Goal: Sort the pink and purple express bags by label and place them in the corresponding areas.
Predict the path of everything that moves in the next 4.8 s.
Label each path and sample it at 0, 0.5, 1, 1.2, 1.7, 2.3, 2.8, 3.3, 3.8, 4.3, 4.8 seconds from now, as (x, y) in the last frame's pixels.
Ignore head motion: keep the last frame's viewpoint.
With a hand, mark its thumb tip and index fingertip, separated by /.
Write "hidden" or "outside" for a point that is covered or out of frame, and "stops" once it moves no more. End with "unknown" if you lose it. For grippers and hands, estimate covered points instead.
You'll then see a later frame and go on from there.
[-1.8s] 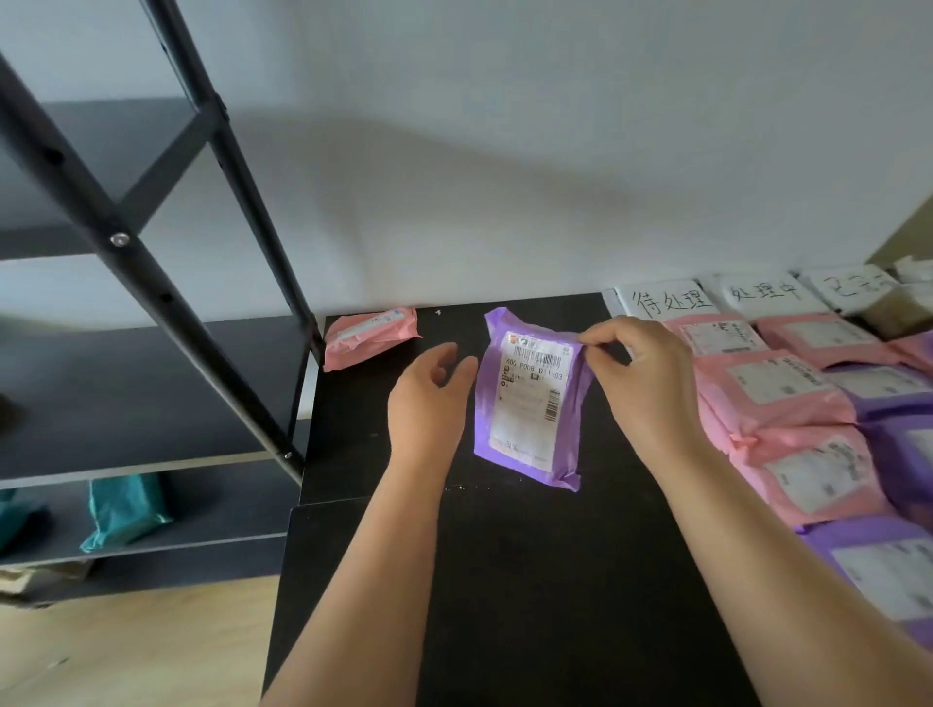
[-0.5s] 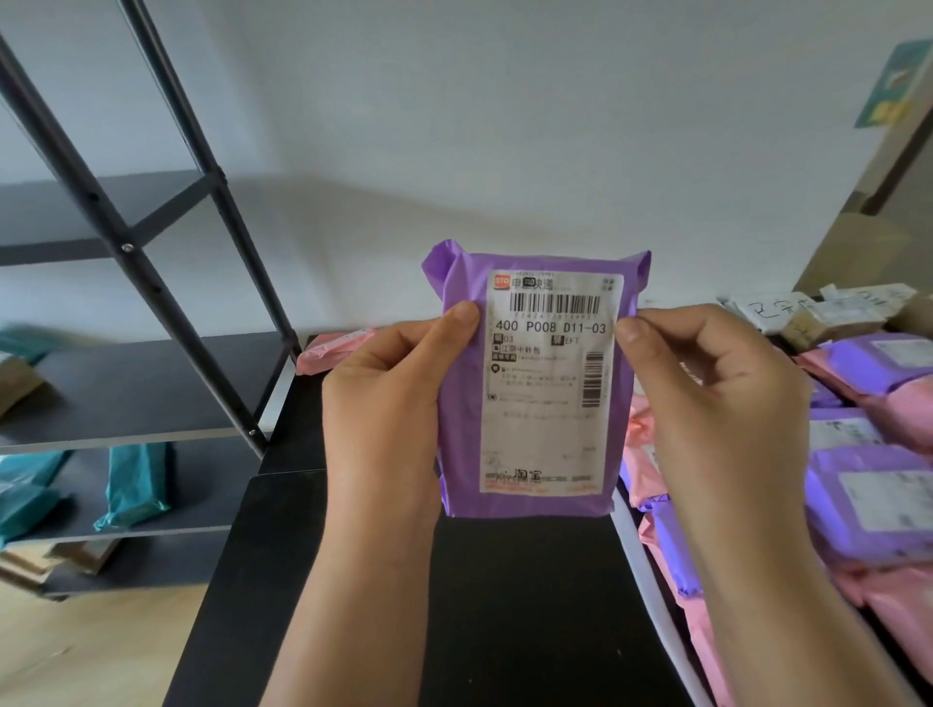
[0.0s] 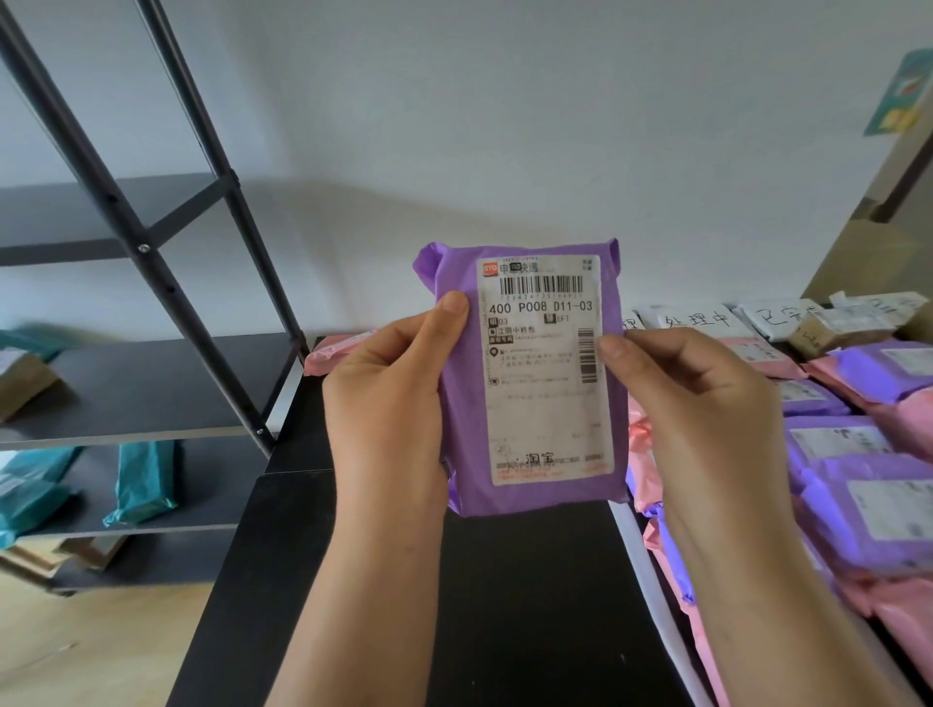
purple express bag with red handwriting: (534, 376) (573, 340) (534, 336) (529, 340) (520, 371) (534, 380) (524, 369) (592, 469) (743, 588) outside (881, 605)
left hand: (467, 304)/(476, 323) (511, 344)/(508, 344) (466, 319)/(472, 335) (458, 323)/(464, 339) (449, 337)/(452, 346) (467, 358)/(476, 363) (477, 380)/(481, 384) (521, 460)/(539, 455) (780, 580)/(802, 581) outside outside
right hand: (614, 342)/(610, 346) (659, 311)/(650, 327) (617, 323)/(604, 342) (639, 318)/(602, 352) (625, 321)/(607, 357) (623, 347)/(623, 348) (612, 403)/(615, 396) (726, 515)/(720, 490) outside outside outside

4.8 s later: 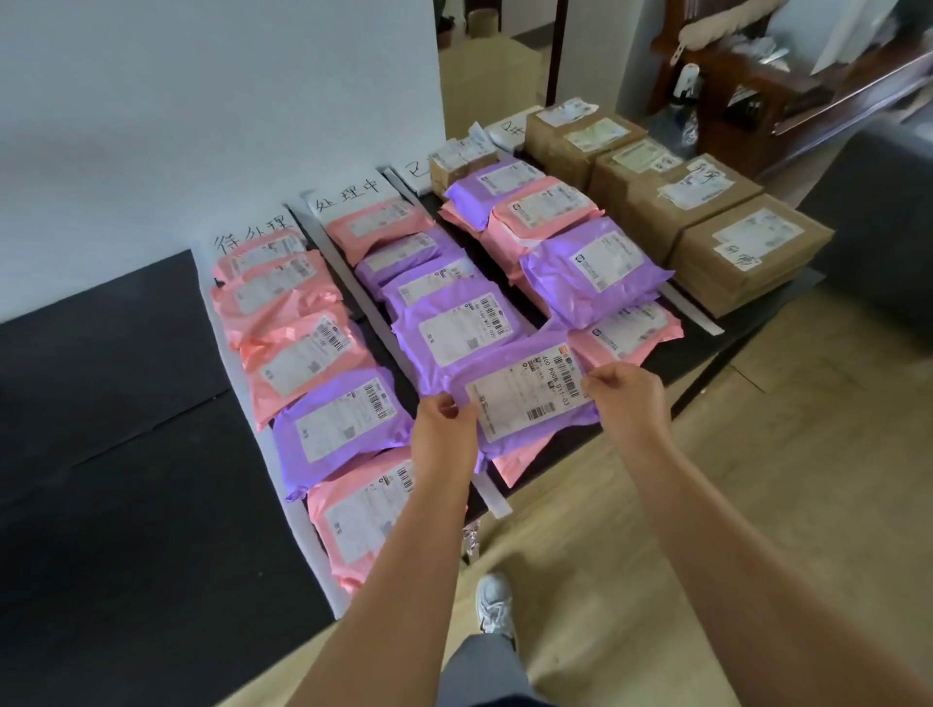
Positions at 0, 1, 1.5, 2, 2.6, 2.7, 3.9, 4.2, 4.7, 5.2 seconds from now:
purple express bag with red handwriting: (526, 394) (496, 388) (528, 362) (528, 362) hidden hidden hidden hidden hidden hidden
left hand: (461, 411)/(464, 423) (450, 415)/(431, 396) (296, 504)/(275, 478) outside outside outside outside outside outside outside
right hand: (590, 380)/(585, 383) (554, 365)/(555, 334) (390, 409)/(376, 362) outside outside outside outside outside outside outside

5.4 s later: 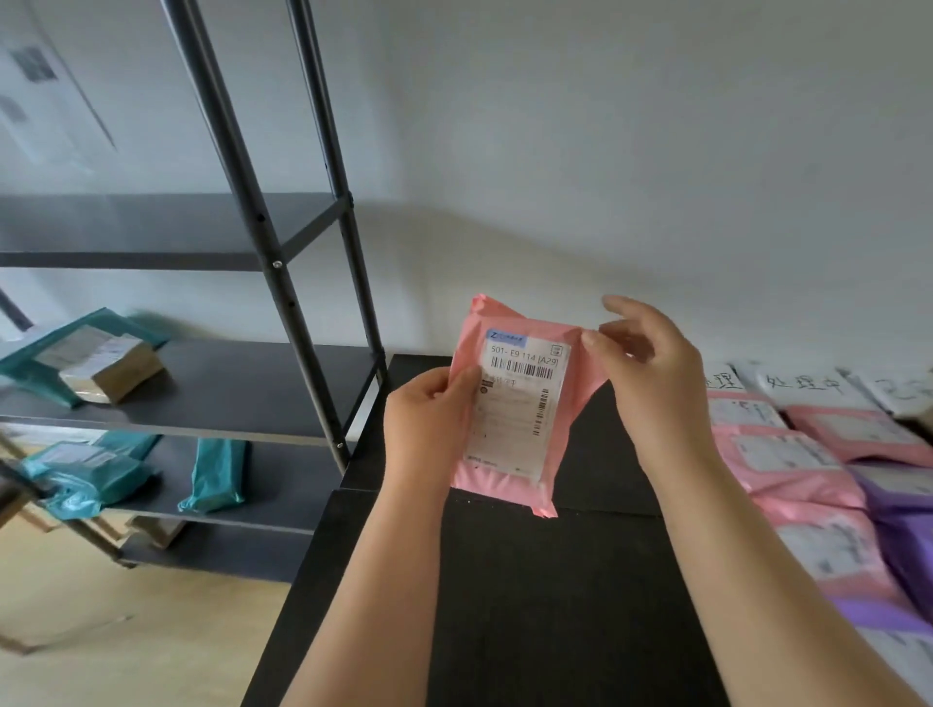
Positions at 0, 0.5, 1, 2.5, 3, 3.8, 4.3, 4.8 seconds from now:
pink express bag with blue-marked label: (519, 405) (478, 407) (418, 412) (446, 399) (465, 410) (410, 385) (429, 406) (401, 407)
left hand: (472, 366)/(485, 387) (412, 366)/(424, 380) (346, 370)/(334, 393) (369, 360)/(389, 371) (381, 388)/(382, 412) (311, 330)/(337, 338) (331, 354)/(349, 353) (311, 350)/(324, 362)
right hand: (590, 329)/(600, 301) (553, 365)/(556, 414) (516, 379)/(498, 413) (514, 387)/(499, 408) (526, 391)/(524, 420) (488, 415)/(470, 423) (511, 381)/(510, 399) (448, 415)/(470, 415)

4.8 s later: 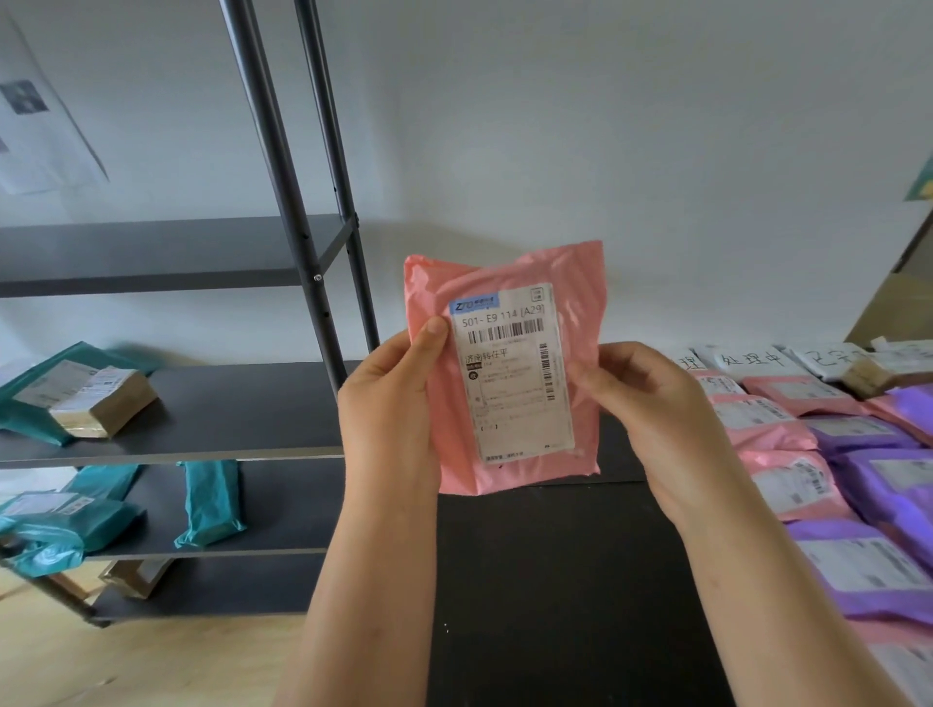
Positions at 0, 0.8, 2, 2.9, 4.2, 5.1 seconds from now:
pink express bag with blue-marked label: (510, 370) (669, 478) outside outside (912, 447) (911, 449)
left hand: (449, 326)/(459, 335) (618, 456)/(621, 464) outside outside (907, 460)/(881, 461) outside/(904, 536)
right hand: (569, 363)/(568, 370) (739, 507)/(735, 505) outside outside outside outside

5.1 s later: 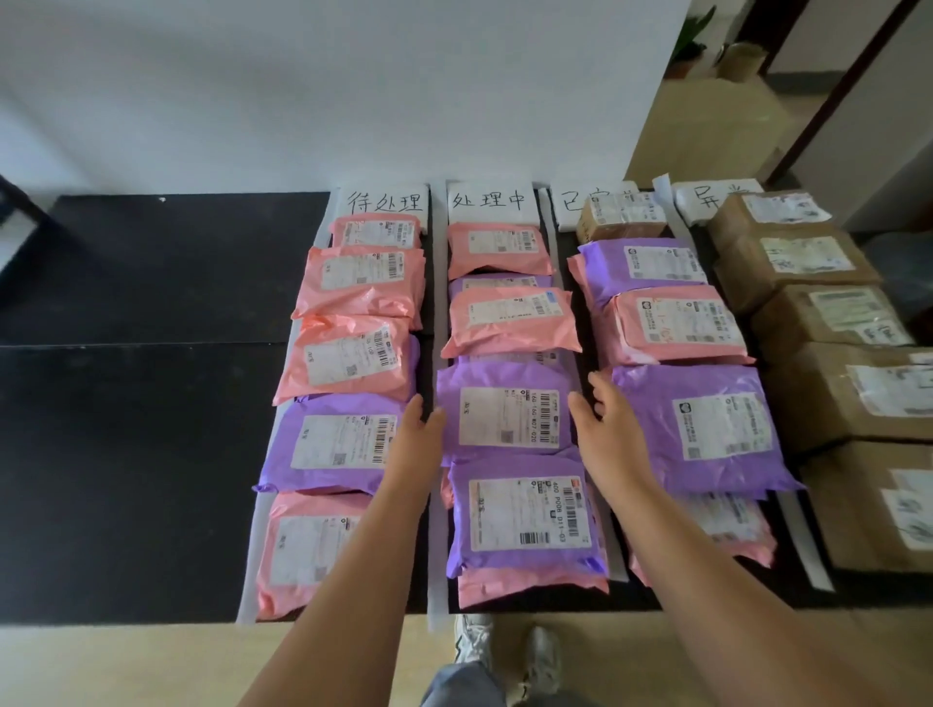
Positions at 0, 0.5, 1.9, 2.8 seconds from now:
purple express bag with white label: (504, 411) (522, 416) stops
left hand: (437, 420)/(426, 414) (474, 422)/(451, 403) (615, 518)/(624, 490) (668, 474)/(649, 480)
right hand: (573, 391)/(586, 370) (575, 431)/(579, 415) (772, 546)/(760, 522) (767, 538)/(771, 497)

